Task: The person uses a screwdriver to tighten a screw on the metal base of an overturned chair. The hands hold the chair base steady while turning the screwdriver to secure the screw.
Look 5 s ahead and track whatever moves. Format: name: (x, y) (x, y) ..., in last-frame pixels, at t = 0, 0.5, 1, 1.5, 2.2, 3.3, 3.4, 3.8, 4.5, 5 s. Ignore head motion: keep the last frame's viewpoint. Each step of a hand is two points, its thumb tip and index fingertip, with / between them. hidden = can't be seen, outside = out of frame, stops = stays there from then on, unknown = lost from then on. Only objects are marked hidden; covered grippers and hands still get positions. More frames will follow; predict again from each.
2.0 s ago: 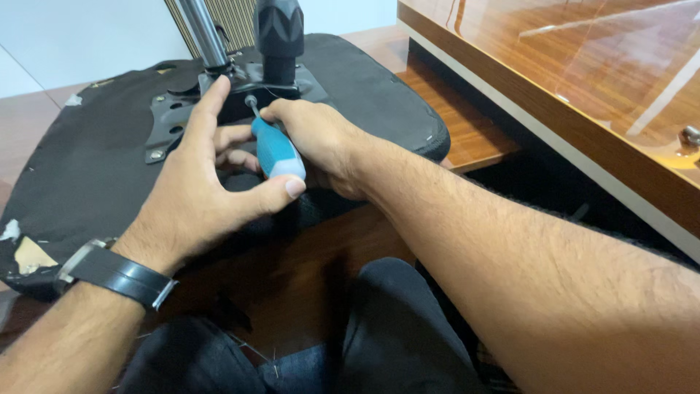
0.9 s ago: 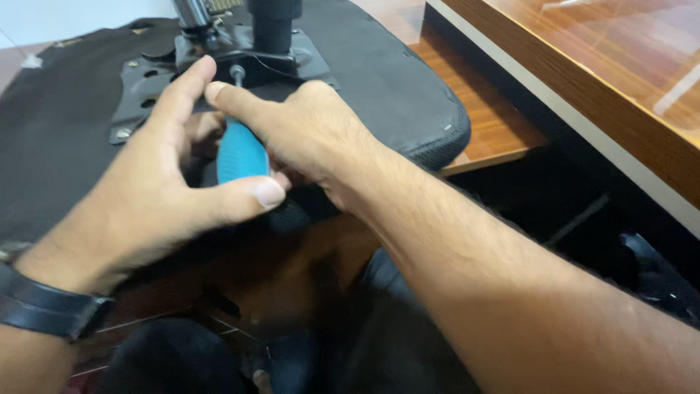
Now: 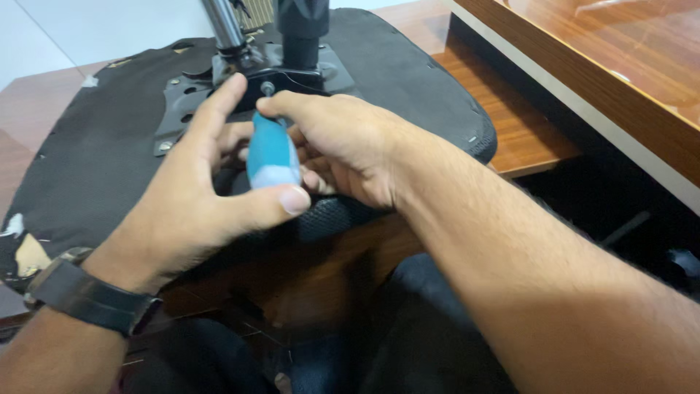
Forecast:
teal and grey screwdriver: (271, 151) (269, 148) (262, 143) (263, 144) (277, 160) (291, 170) (290, 171) (283, 165) (268, 158) (276, 148)
left hand: (292, 198)/(237, 81) (284, 194)/(232, 81) (274, 183)/(213, 74) (276, 183)/(218, 71) (298, 206)/(224, 77) (314, 221)/(237, 91) (310, 217)/(231, 91) (316, 226)/(232, 80) (309, 216)/(227, 74) (299, 203)/(220, 71)
right hand: (258, 96)/(259, 152) (252, 91)/(257, 151) (243, 95)/(245, 140) (233, 88)/(228, 135) (256, 105)/(267, 151) (277, 123)/(292, 156) (268, 128)/(293, 168) (286, 107)/(277, 147) (266, 106)/(262, 154) (259, 97)/(258, 147)

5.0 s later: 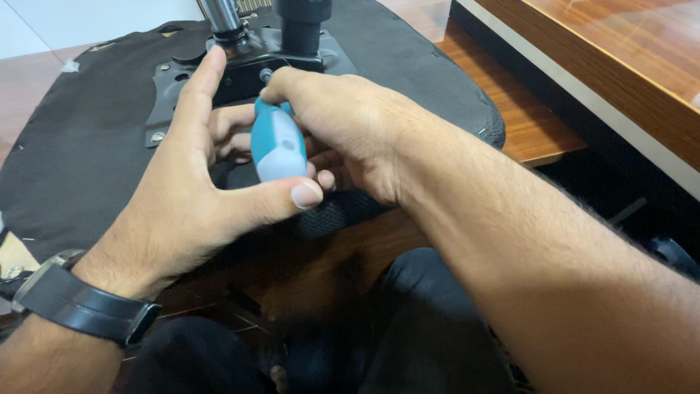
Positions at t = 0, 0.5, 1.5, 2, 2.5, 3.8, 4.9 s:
teal and grey screwdriver: (277, 137) (275, 134) (273, 125) (272, 138) (280, 155) (281, 148) (273, 141)
left hand: (303, 197)/(214, 51) (294, 189)/(214, 55) (288, 169)/(217, 60) (299, 187)/(216, 57) (311, 207)/(224, 58) (321, 224)/(219, 47) (288, 197)/(223, 66)
right hand: (258, 81)/(256, 136) (253, 81)/(244, 126) (266, 77)/(261, 125) (250, 91)/(254, 139) (257, 114)/(281, 156) (268, 103)/(282, 149) (249, 98)/(278, 147)

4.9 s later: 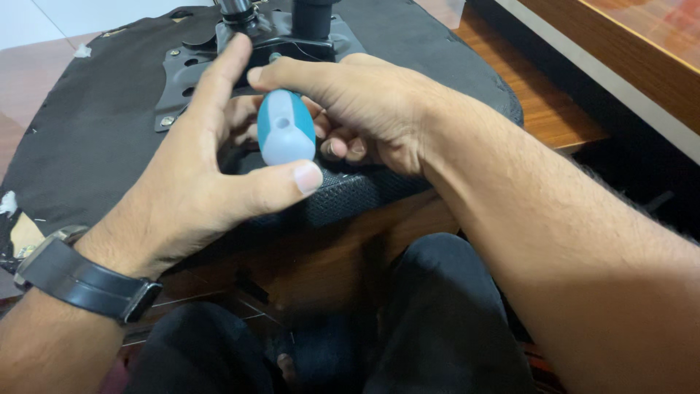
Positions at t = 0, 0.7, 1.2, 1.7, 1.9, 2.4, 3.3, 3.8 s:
teal and grey screwdriver: (284, 123) (294, 134) (298, 128) (295, 127) (295, 127) (300, 128) (305, 135) (308, 139)
left hand: (300, 177)/(234, 46) (323, 193)/(232, 36) (324, 194)/(218, 28) (317, 184)/(217, 25) (312, 186)/(216, 27) (325, 203)/(236, 32) (329, 204)/(243, 40) (335, 206)/(240, 35)
right hand: (261, 77)/(289, 130) (267, 83)/(291, 123) (293, 80)/(296, 101) (274, 80)/(285, 89) (287, 79)/(279, 79) (283, 80)/(287, 87) (293, 87)/(286, 87) (269, 90)/(295, 111)

